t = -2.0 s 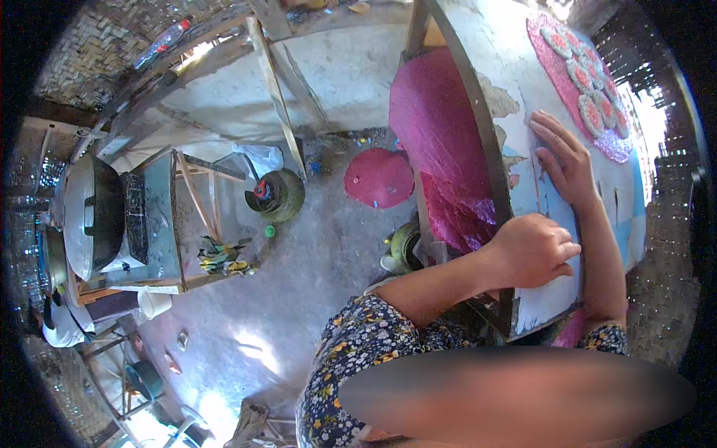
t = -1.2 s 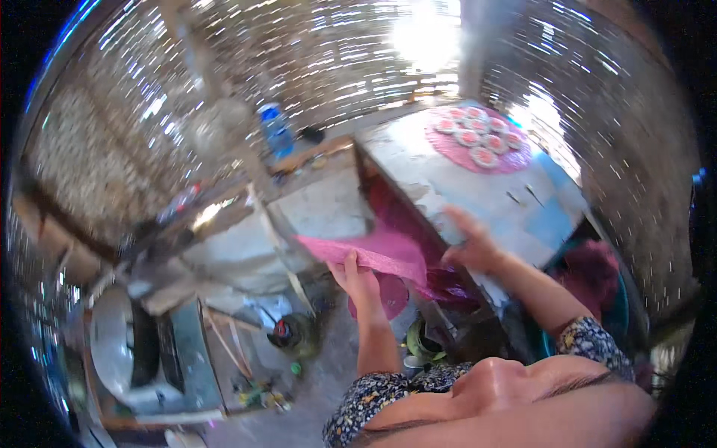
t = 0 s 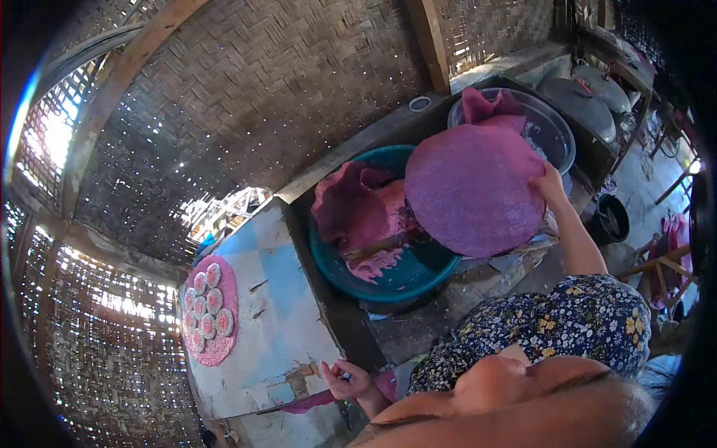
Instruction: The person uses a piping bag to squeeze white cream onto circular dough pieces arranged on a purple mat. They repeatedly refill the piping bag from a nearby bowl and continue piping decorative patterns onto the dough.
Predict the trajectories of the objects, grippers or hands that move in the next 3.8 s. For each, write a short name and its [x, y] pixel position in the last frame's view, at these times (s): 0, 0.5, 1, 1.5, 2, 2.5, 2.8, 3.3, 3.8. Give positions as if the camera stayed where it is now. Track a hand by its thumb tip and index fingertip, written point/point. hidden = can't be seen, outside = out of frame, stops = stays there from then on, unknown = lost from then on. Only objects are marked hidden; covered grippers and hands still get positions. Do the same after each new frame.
round purple mat: [474, 189] [380, 237] stops
white plastic ring: hidden hidden hidden [450, 253] [450, 253] [445, 259] [447, 269] [460, 266] [413, 267]
pale wooden press plunger: hidden [546, 231] [492, 246] [485, 259] [494, 247] [503, 257] stops
dark wooden press barrel with pink stains: hidden hidden [491, 240] [475, 257] [482, 247] [486, 243] [486, 243] hidden hidden
left hand: [337, 362]/[320, 364] [330, 366]/[312, 367] [445, 315]/[445, 304] [400, 306]/[390, 282] [389, 320]/[373, 295] [392, 323]/[376, 301] [408, 322]/[396, 309] [407, 309]/[385, 292] [408, 314]/[385, 301]
right hand: [532, 178]/[534, 159] [560, 195]/[564, 189] [500, 262]/[503, 241] [511, 272]/[505, 258] [509, 267]/[506, 251] [450, 279]/[442, 269] [455, 282]/[450, 278] [483, 261]/[478, 259] [472, 253]/[464, 245]

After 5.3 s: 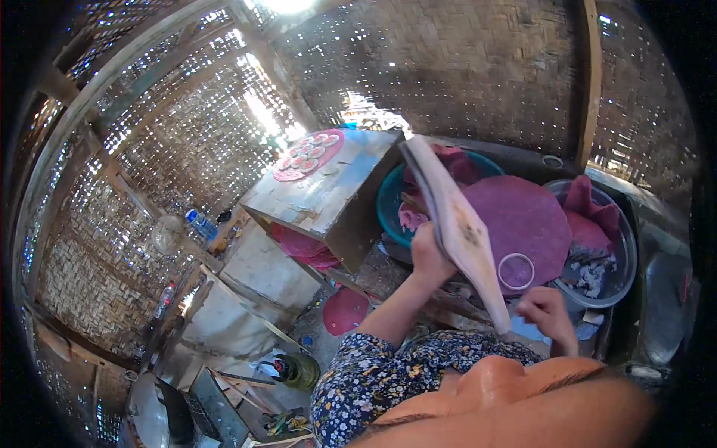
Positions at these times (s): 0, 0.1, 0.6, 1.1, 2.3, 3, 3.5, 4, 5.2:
pale wooden press plunger: [462, 233] [444, 217] [476, 199] [432, 178] [366, 178] [428, 157] [408, 214] [376, 277] hidden
dark wooden press barrel with pink stains: [439, 232] [424, 218] [463, 202] [382, 188] [300, 137] [351, 178] [388, 226] [383, 285] [455, 257]
left hand: [472, 240]/[459, 219] [445, 225]/[433, 211] [455, 218]/[449, 210] [371, 201]/[363, 191] [305, 158]/[318, 147] [368, 197]/[364, 183] [406, 235]/[395, 222] [381, 287]/[373, 280] [434, 244]/[438, 240]
right hand: [526, 307]/[525, 309] [543, 305]/[544, 303] [444, 174]/[464, 137] [398, 179]/[402, 138] [381, 179]/[385, 177] [408, 200]/[411, 155] [412, 266]/[424, 216] [458, 324]/[461, 295] [596, 356]/[590, 329]

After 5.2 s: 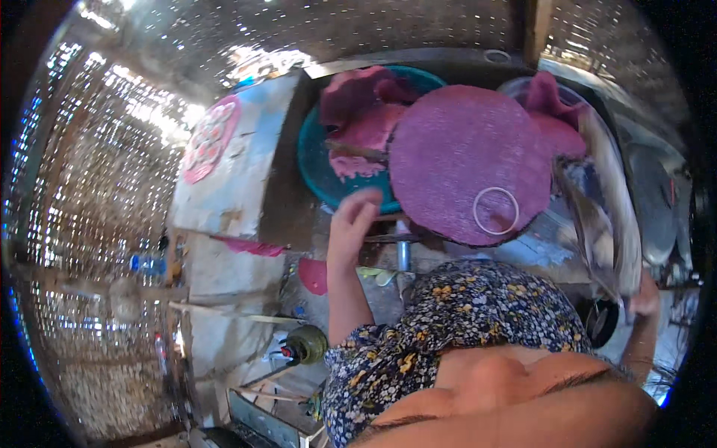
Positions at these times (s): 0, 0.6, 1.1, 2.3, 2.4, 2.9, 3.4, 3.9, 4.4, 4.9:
white plastic ring: [495, 211] [495, 211] [495, 211] [495, 211] [495, 211] [509, 221] [500, 231] [498, 228] [499, 238] [500, 230]
weathered wooden press plunger: [614, 202] [530, 178] [508, 190] [492, 170] [493, 155] [395, 194] [270, 276] [293, 279] [292, 278] [290, 270]
grey wooden press barrel with metal nozzle: [585, 226] [511, 206] [495, 212] [486, 190] [485, 173] [396, 227] [301, 280] [317, 274] [314, 273] [314, 268]
left hand: [378, 208]/[383, 194] [426, 109]/[465, 103] [411, 126]/[439, 131] [383, 109]/[418, 112] [382, 99]/[431, 86] [390, 176]/[397, 165] [310, 250]/[310, 253] [315, 248]/[319, 249] [324, 249]/[322, 251] [320, 245]/[328, 249]
right hand: [627, 306]/[609, 259] [574, 188]/[546, 225] [550, 197]/[536, 237] [537, 190]/[533, 202] [553, 182]/[542, 190] [514, 209]/[510, 201] [520, 218]/[525, 218] stops

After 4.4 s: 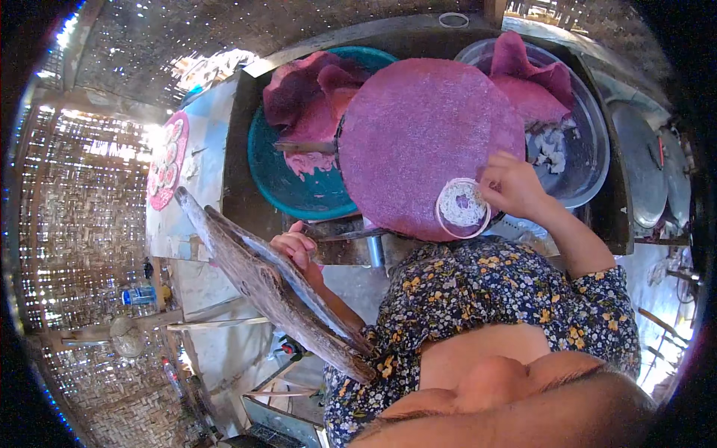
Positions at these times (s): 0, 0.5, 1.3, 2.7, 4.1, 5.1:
white plastic ring: [463, 208] [463, 200] [418, 189] [407, 172] stops
weathered wooden press plunger: [267, 284] [263, 278] [289, 264] [402, 157] [443, 94] [619, 158]
grey wooden press barrel with metal nozzle: [287, 276] [285, 271] [318, 257] [392, 172] [421, 109] [424, 149]
left hand: [290, 250]/[289, 252] [285, 248]/[295, 249] [323, 223]/[298, 216] [278, 128]/[313, 104] [434, 125]/[418, 114] [452, 160]/[456, 133]
right hand: [487, 188]/[494, 186] [487, 185]/[494, 183] [434, 165]/[437, 154] [457, 161]/[463, 182] [482, 124]/[471, 111] unknown

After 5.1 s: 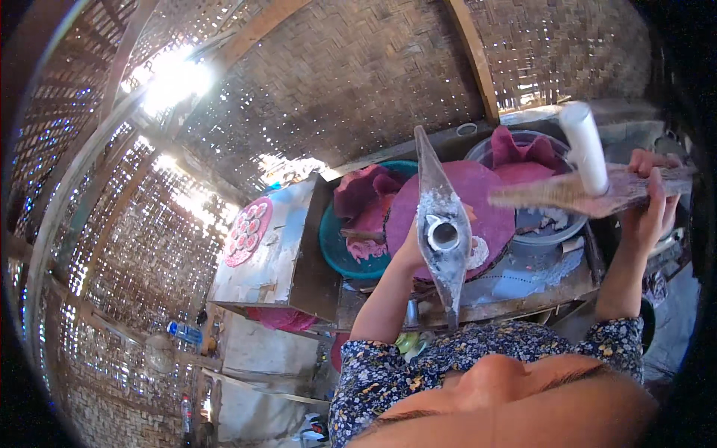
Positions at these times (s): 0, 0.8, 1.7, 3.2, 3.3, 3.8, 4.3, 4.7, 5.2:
weathered wooden press plunger: [594, 193] [450, 113] [462, 115] [239, 300] [242, 296] [265, 287] [271, 282] [276, 273] [276, 277]
grey wooden press barrel with metal nozzle: [443, 232] [402, 208] [419, 214] [281, 346] [280, 344] [297, 319] [292, 315] [291, 306] [292, 307]
wooden spatula: hidden hidden hidden [506, 243] [508, 238] [576, 216] [580, 203] [580, 195] [571, 203]
left hand: [463, 238]/[466, 218] [389, 194]/[413, 201] [408, 199]/[438, 200] [263, 337]/[269, 316] [263, 333]/[269, 313] [271, 315]/[278, 292] [269, 312]/[276, 290] [266, 304]/[273, 280] [266, 306]/[276, 277]
right hand: [653, 176]/[661, 149] [461, 234]/[469, 204] [465, 227]/[469, 221] [506, 242]/[519, 249] [508, 234]/[521, 242] [583, 214]/[581, 214] [595, 197]/[591, 195] [587, 202]/[587, 199] [582, 206]/[582, 202]

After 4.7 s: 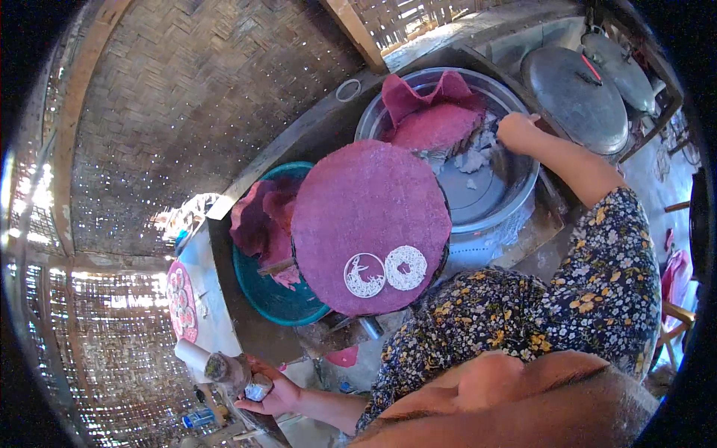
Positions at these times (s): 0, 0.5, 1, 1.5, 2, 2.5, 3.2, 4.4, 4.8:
weathered wooden press plunger: [225, 370] [228, 376] [235, 366] [243, 373] [268, 384] [318, 355] hidden [362, 299] [352, 296]
grey wooden press barrel with metal nozzle: [257, 390] [258, 392] [262, 386] [260, 394] [263, 416] [246, 399] [346, 289] [323, 260] [306, 265]
wooden spatula: [502, 134] [493, 147] [504, 136] [511, 152] [514, 168] [529, 158] [392, 200] [337, 197] [313, 239]
lump of white dough: hidden [474, 175] [474, 175] [489, 191] [489, 199] [464, 210] [337, 348] [297, 285] [267, 303]
left hand: [237, 402]/[228, 376] [239, 407]/[228, 374] [240, 399]/[230, 366] [239, 408]/[229, 373] [245, 413]/[232, 380] [256, 399]/[239, 377] [352, 288]/[332, 263] [341, 253]/[323, 224] [318, 256]/[297, 234]
right hand: [514, 141]/[512, 136] [509, 148]/[507, 143] [519, 140]/[517, 134] [520, 147]/[522, 143] [523, 164]/[528, 160] [540, 158]/[536, 166] [411, 188]/[394, 177] [336, 250]/[331, 247] [351, 222]/[333, 209]

